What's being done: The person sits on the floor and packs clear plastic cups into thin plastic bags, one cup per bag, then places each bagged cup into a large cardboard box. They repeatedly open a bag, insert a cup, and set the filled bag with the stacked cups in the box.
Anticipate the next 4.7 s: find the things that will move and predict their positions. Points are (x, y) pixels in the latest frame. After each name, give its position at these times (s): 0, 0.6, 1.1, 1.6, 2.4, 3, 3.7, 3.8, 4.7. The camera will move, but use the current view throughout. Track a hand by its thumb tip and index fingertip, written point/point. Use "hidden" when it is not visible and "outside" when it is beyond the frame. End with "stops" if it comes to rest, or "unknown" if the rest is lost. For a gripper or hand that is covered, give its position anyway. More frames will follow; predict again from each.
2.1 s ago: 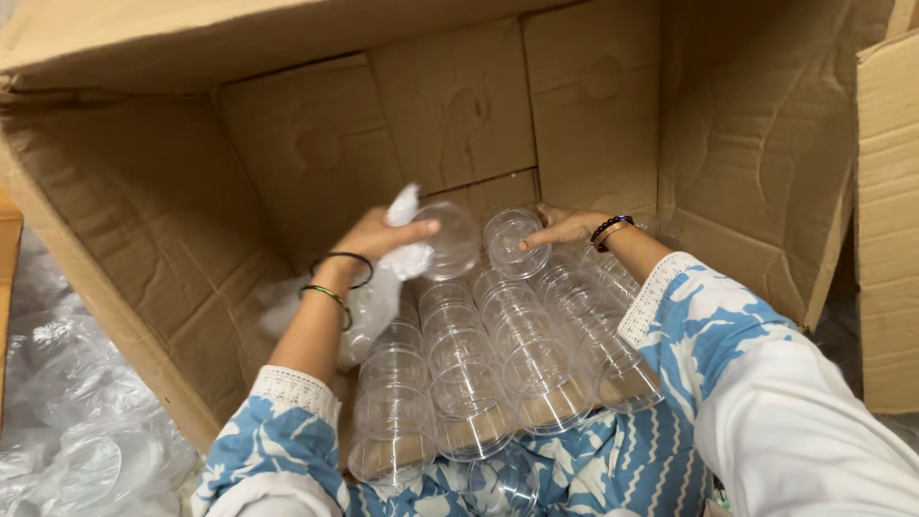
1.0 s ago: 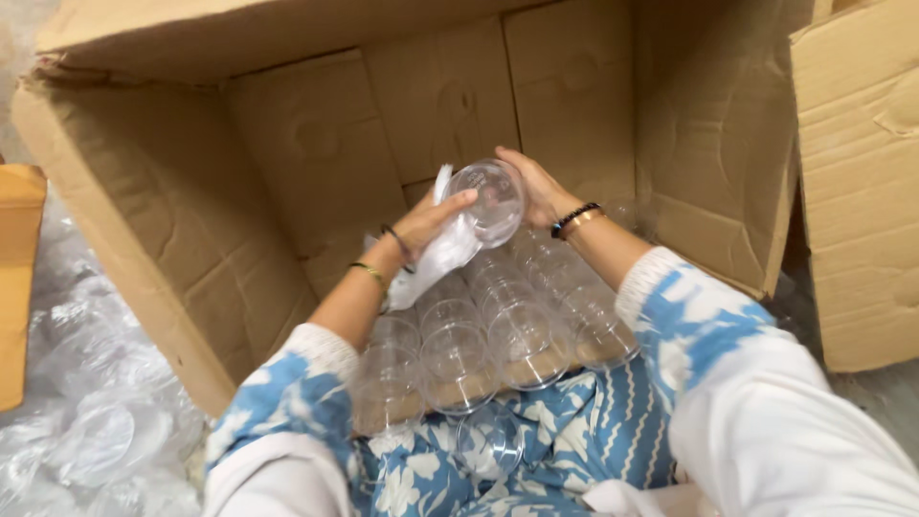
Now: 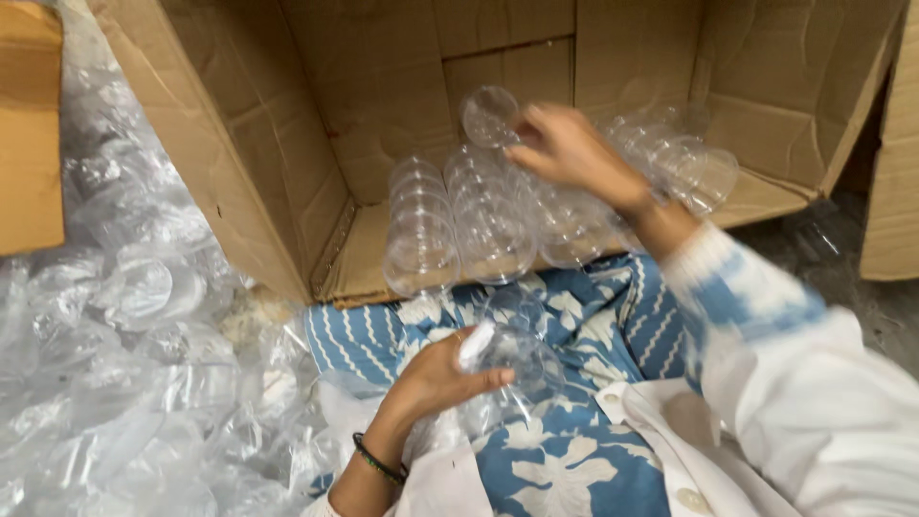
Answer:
bunch of thin plastic bags: (445, 409) (441, 403) (431, 442) (429, 386) (429, 377) (437, 363) (449, 371) (458, 376) (422, 377)
clear plastic cup: (510, 376) (501, 367) (486, 366) (462, 321) (466, 299) (463, 309) hidden hidden (459, 307)
clear plastic cup: (514, 366) (503, 353) (492, 356) (475, 327) (473, 313) hidden hidden hidden hidden
clear plastic cup: (491, 118) (487, 120) (614, 330) (578, 313) stops
left hand: (509, 381)/(475, 331) (490, 384)/(466, 340) (470, 385)/(462, 366) (433, 330)/(440, 337) (458, 331)/(436, 348) (439, 319)/(438, 298) (458, 310)/(468, 317) (460, 309)/(468, 310) (424, 324)/(428, 322)
right hand: (516, 159)/(524, 132) (498, 131)/(467, 73) (621, 329)/(634, 285) (518, 364)/(513, 317) (482, 353)/(486, 283) (467, 296)/(461, 289) (490, 311)/(486, 314) (493, 304)/(493, 314) (493, 276)/(497, 290)

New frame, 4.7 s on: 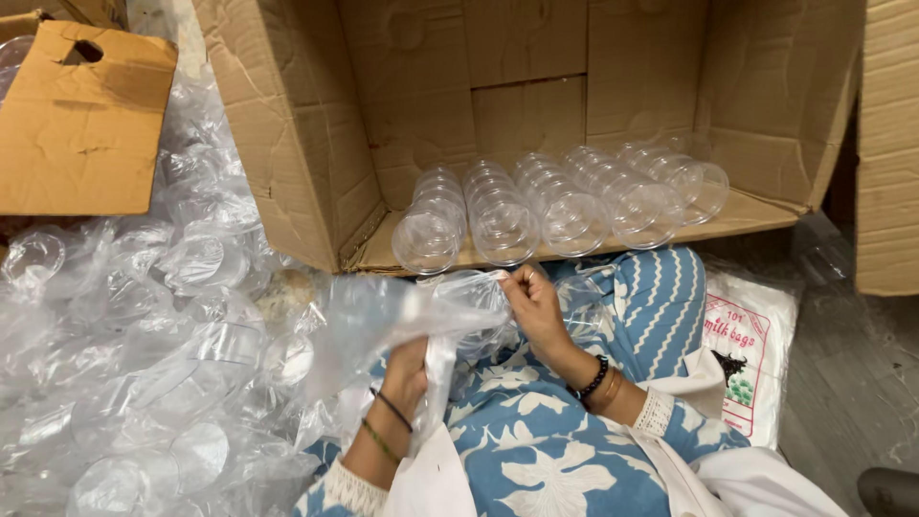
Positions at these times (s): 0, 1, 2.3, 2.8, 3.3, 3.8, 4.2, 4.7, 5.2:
bunch of thin plastic bags: (431, 376) (170, 380) (444, 351) (451, 351) (334, 422) (357, 393) (362, 385) (334, 390) (206, 362)
clear plastic cup: (471, 309) (245, 390) hidden hidden hidden hidden hidden hidden hidden
clear plastic cup: hidden (466, 322) hidden hidden hidden (464, 316) (438, 342) (440, 368) (267, 348)
thin clear plastic bag: (409, 313) (219, 379) hidden hidden hidden hidden hidden hidden hidden
thin clear plastic bag: hidden hidden hidden hidden (434, 379) (422, 338) (417, 362) (415, 366) (256, 352)
left hand: (437, 326)/(441, 325) (118, 333)/(135, 338) (449, 300)/(442, 327) (459, 305)/(455, 314) (355, 379)/(371, 361) (438, 320)/(433, 306) (405, 324)/(410, 303) (332, 334)/(338, 313) (230, 272)/(241, 260)
right hand: (503, 278)/(506, 291) (466, 329)/(464, 321) (490, 295)/(485, 303) (479, 307)/(475, 306) (521, 316)/(510, 299) (490, 292)/(499, 299) (496, 294)/(499, 299) (462, 315)/(461, 315) (467, 302)/(468, 291)

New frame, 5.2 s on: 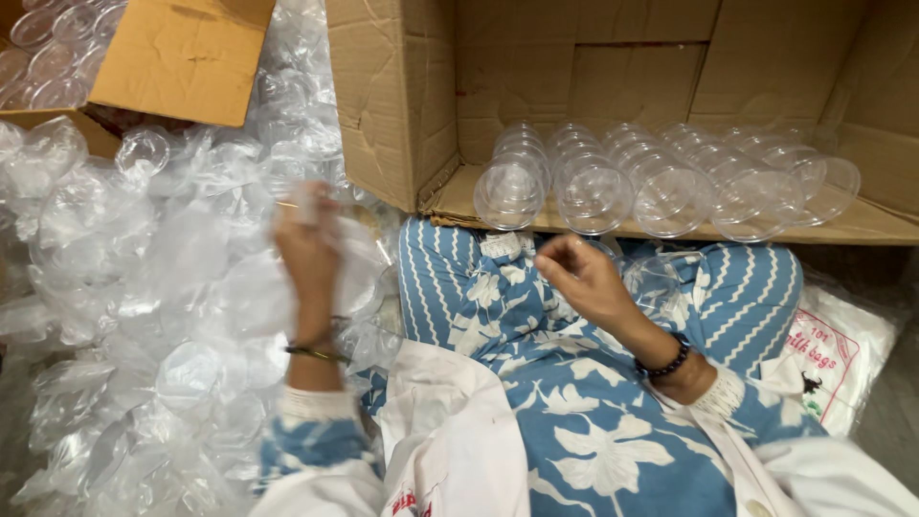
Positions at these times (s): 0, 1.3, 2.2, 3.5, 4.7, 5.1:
bunch of thin plastic bags: (287, 273) (520, 288) (490, 305) hidden (515, 302) (506, 302)
clear plastic cup: (653, 280) (653, 280) (597, 291) hidden hidden hidden
left hand: (318, 192)/(329, 184) (526, 245)/(522, 265) (588, 296)/(591, 296) unknown
right hand: (536, 265)/(537, 254) (562, 249)/(555, 250) (648, 273)/(653, 283) (536, 285)/(537, 275) (572, 263)/(565, 269) (593, 253)/(586, 259)

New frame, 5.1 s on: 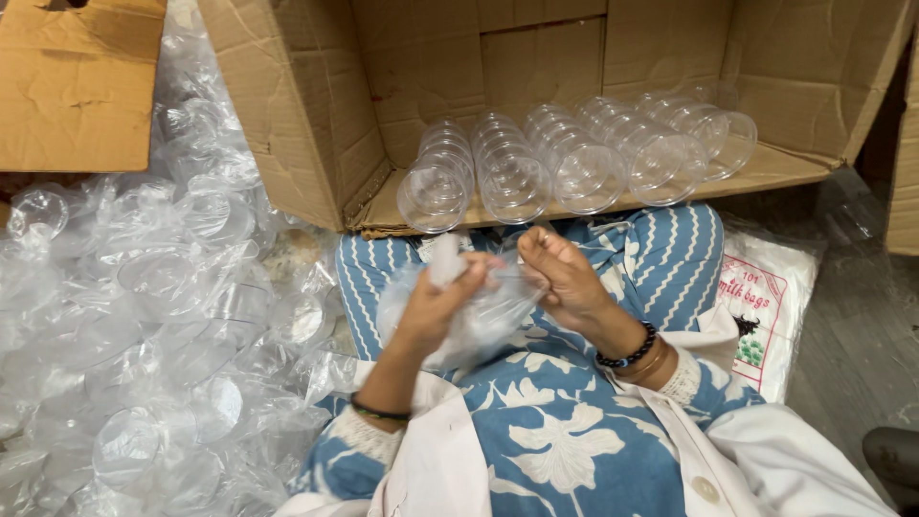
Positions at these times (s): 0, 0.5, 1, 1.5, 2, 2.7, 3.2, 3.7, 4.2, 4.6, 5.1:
bunch of thin plastic bags: (452, 309) (411, 326) (389, 349) (362, 363) (366, 357) (218, 309) (394, 286) (440, 306) (413, 348) (341, 275) (363, 295)
clear plastic cup: hidden (512, 266) (484, 303) (451, 274) (471, 287) (278, 274) hidden hidden hidden hidden hidden
clear plastic cup: (434, 197) (434, 197) (434, 197) (434, 197) (434, 197) (434, 197) (434, 197) (434, 197) (434, 197) (437, 205) (438, 258)
thin clear plastic bag: (488, 309) (490, 297) (469, 330) (443, 310) (450, 323) (263, 285) hidden hidden hidden hidden hidden
thin clear plastic bag: hidden hidden hidden hidden hidden hidden hidden hidden (469, 315) (405, 236) (410, 270)
left hand: (477, 274)/(484, 277) (481, 248)/(467, 233) (460, 290)/(459, 280) (415, 264)/(407, 258) (440, 303)/(446, 300) (213, 246)/(217, 244) (380, 232)/(377, 212) (449, 255)/(446, 249) (414, 284)/(423, 274) (401, 196)/(400, 200) (426, 248)/(423, 255)
right hand: (529, 244)/(524, 251) (546, 242)/(557, 249) (532, 257)/(516, 260) (493, 247)/(486, 259) (492, 242)/(483, 246) (456, 258)/(449, 260) (413, 264)/(404, 228) (484, 240)/(485, 250) (509, 239)/(504, 250) (473, 191)/(477, 194) (490, 217)/(489, 221)

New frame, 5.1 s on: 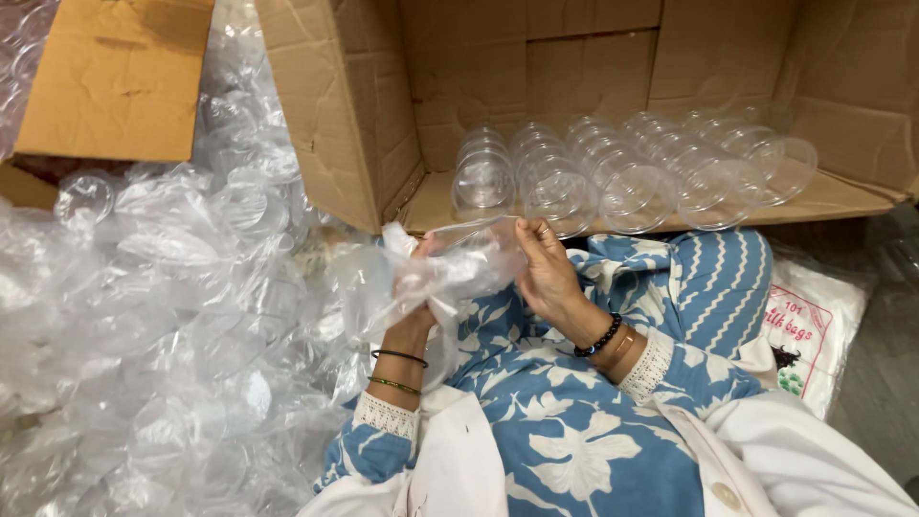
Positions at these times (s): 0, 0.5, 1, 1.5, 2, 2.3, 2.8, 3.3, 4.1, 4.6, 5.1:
bunch of thin plastic bags: (388, 294) (314, 319) (416, 302) (450, 303) (479, 322) (488, 315) (494, 314) (495, 323) (493, 300) (393, 344) (170, 291)
clear plastic cup: (467, 263) (348, 326) hidden hidden hidden hidden hidden hidden hidden hidden hidden
clear plastic cup: (557, 203) (557, 203) (557, 203) (557, 203) (557, 203) (557, 203) (557, 203) (557, 203) (543, 211) (441, 342) (209, 297)
thin clear plastic bag: (438, 273) (341, 327) hidden hidden hidden hidden hidden hidden hidden hidden hidden
thin clear plastic bag: hidden hidden hidden hidden hidden hidden hidden hidden (492, 218) (423, 347) (195, 287)
left hand: (453, 252)/(450, 259) (265, 243)/(278, 250) (376, 237)/(387, 216) (454, 245)/(449, 256) (489, 255)/(487, 251) (500, 248)/(489, 247) (510, 254)/(502, 265) (512, 255)/(515, 266) (511, 202)/(508, 203) (422, 261)/(431, 267) (142, 244)/(165, 249)
right hand: (524, 226)/(522, 231) (501, 259)/(501, 261) (455, 282)/(448, 249) (504, 279)/(508, 240) (521, 259)/(513, 259) (525, 264)/(523, 246) (543, 249)/(535, 254) (541, 258)/(537, 264) (582, 198)/(584, 203) (513, 261)/(506, 262) (585, 258)/(599, 225)

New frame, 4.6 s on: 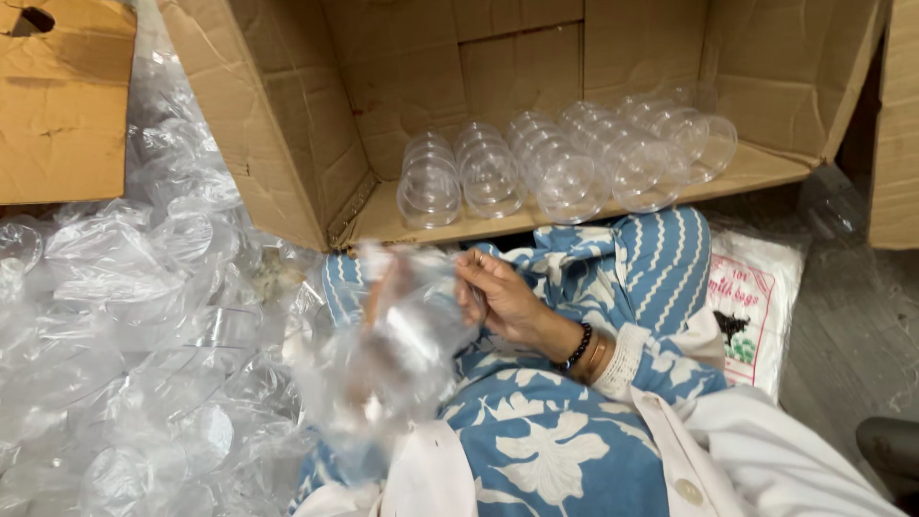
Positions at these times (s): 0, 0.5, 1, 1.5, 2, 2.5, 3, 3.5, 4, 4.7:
bunch of thin plastic bags: (359, 359) (112, 334) (443, 296) (460, 306) (458, 321) (504, 273) (490, 300) (327, 348) (165, 359) (472, 281)
clear plastic cup: (402, 352) (156, 336) hidden hidden hidden hidden hidden hidden hidden hidden
clear plastic cup: (570, 188) (570, 188) (570, 188) (570, 188) (570, 188) (541, 188) (462, 238) (423, 352) hidden hidden
clear plastic cup: (645, 177) (645, 177) (645, 177) (645, 177) (645, 177) (645, 177) (645, 177) (645, 177) (564, 179) (534, 209)
thin clear plastic bag: (388, 359) (141, 327) hidden hidden hidden hidden hidden hidden hidden hidden
thin clear plastic bag: hidden hidden hidden hidden (502, 311) (481, 210) (453, 238) (400, 342) (195, 360) hidden
left hand: (379, 272)/(390, 277) (75, 289)/(103, 292) (432, 231)/(439, 218) (470, 246)/(461, 256) (475, 264)/(487, 268) (517, 182)/(521, 172) (487, 219)/(493, 218) (321, 296)/(332, 297) (160, 299)/(153, 299) (482, 236)/(482, 220)
right hand: (466, 262)/(460, 263) (544, 250)/(555, 215) (492, 274)/(484, 236) (512, 257)/(508, 252) (535, 240)/(534, 250) (587, 166)/(593, 162) (568, 212)/(562, 217) (503, 232)/(506, 228) (548, 207)/(582, 145) (510, 230)/(506, 229)

